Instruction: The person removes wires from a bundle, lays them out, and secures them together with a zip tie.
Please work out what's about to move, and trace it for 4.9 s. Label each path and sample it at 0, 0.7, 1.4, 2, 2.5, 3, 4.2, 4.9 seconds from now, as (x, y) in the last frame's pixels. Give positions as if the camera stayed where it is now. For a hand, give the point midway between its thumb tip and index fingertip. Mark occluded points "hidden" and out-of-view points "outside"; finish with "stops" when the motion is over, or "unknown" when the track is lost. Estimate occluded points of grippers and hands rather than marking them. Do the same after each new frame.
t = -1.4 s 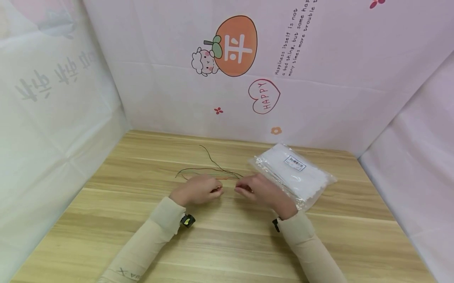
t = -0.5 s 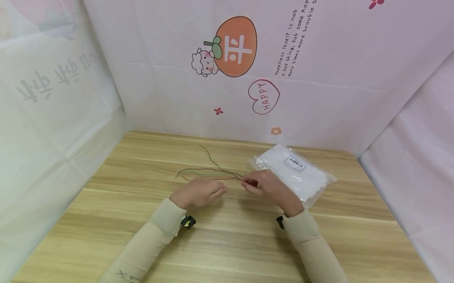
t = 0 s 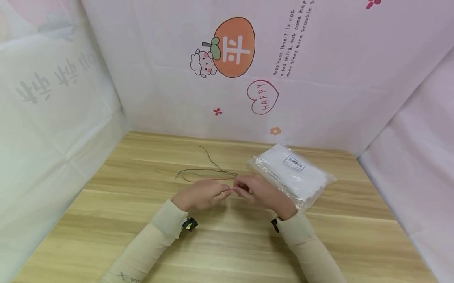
red wire: (232, 189) (233, 185) (234, 179) (236, 174) stops
left hand: (231, 196) (227, 193) (220, 186) (209, 182) (206, 181) (204, 183) stops
right hand: (239, 190) (245, 187) (258, 176) (273, 172) (276, 172) stops

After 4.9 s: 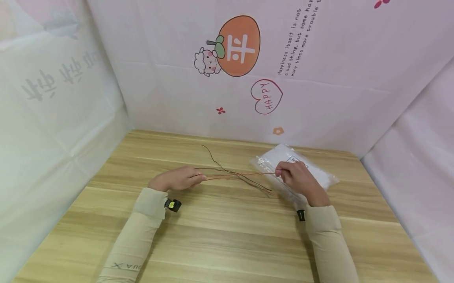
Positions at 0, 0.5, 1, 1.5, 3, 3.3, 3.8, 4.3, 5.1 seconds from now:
red wire: (240, 175) (240, 174) (240, 174) (235, 178) (232, 189) stops
yellow wire: hidden hidden hidden hidden hidden hidden (228, 194) (230, 189) (236, 177)
left hand: (204, 182) (191, 176) (197, 178) (202, 181) (235, 196) (235, 197) (234, 197) (229, 194) (217, 186)
right hand: (282, 173) (294, 173) (283, 176) (268, 182) (232, 194) (232, 195) (236, 194) (243, 190) (263, 176)

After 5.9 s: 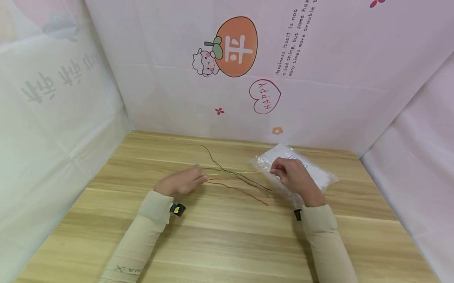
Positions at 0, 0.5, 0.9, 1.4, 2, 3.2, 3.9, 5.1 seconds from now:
yellow wire: (238, 173) (236, 174) (232, 175) (231, 176) (230, 181) (229, 180) hidden (228, 179)
left hand: (207, 182) (203, 182) (198, 181) (195, 183) (192, 181) (210, 188) (224, 197) (226, 195)
right hand: (276, 172) (275, 174) (273, 174) (274, 178) (269, 184) (255, 181) (233, 191) (248, 187)

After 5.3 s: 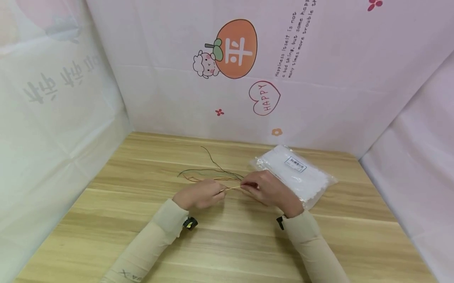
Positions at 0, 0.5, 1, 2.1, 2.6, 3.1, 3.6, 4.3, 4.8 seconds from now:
yellow wire: (233, 187) (240, 176) (237, 181) (237, 176) (239, 176) (240, 175) (238, 177) stops
left hand: (225, 196) (221, 187) (223, 186) (210, 182) (204, 174) (229, 188) (209, 183) (208, 179) (200, 178)
right hand: (246, 187) (268, 175) (259, 186) (274, 175) (277, 175) (267, 178) (274, 176) (273, 179) (275, 183)

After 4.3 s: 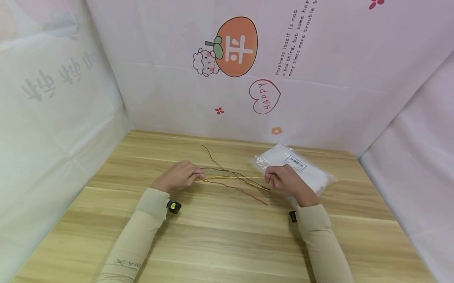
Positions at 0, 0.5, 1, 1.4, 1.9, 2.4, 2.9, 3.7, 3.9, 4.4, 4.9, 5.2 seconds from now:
red wire: hidden hidden hidden hidden hidden hidden (226, 192) (226, 192) (226, 193) (228, 193) (231, 190) (239, 182)
left hand: (207, 178) (200, 177) (205, 179) (215, 186) (225, 193) (229, 199) (234, 199) (231, 199) (232, 201) (232, 201) (240, 196) (231, 196)
right hand: (273, 178) (275, 182) (264, 185) (258, 183) (238, 190) (228, 192) (232, 191) (231, 193) (230, 194) (230, 195) (235, 190) (252, 181)

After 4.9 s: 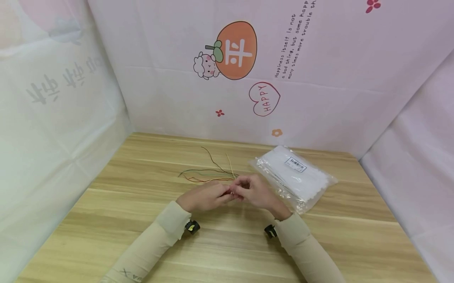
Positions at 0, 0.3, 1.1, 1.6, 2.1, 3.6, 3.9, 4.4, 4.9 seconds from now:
red wire: (231, 191) (239, 183) (233, 189) (233, 178) (232, 176) (231, 177) (231, 178) stops
left hand: (240, 197) (231, 197) (235, 199) (211, 183) (204, 180) (198, 177) (198, 179) (196, 181) (200, 181)
right hand: (235, 191) (251, 182) (241, 191) (260, 178) (272, 176) (279, 181) (272, 183) (266, 188) (268, 187)

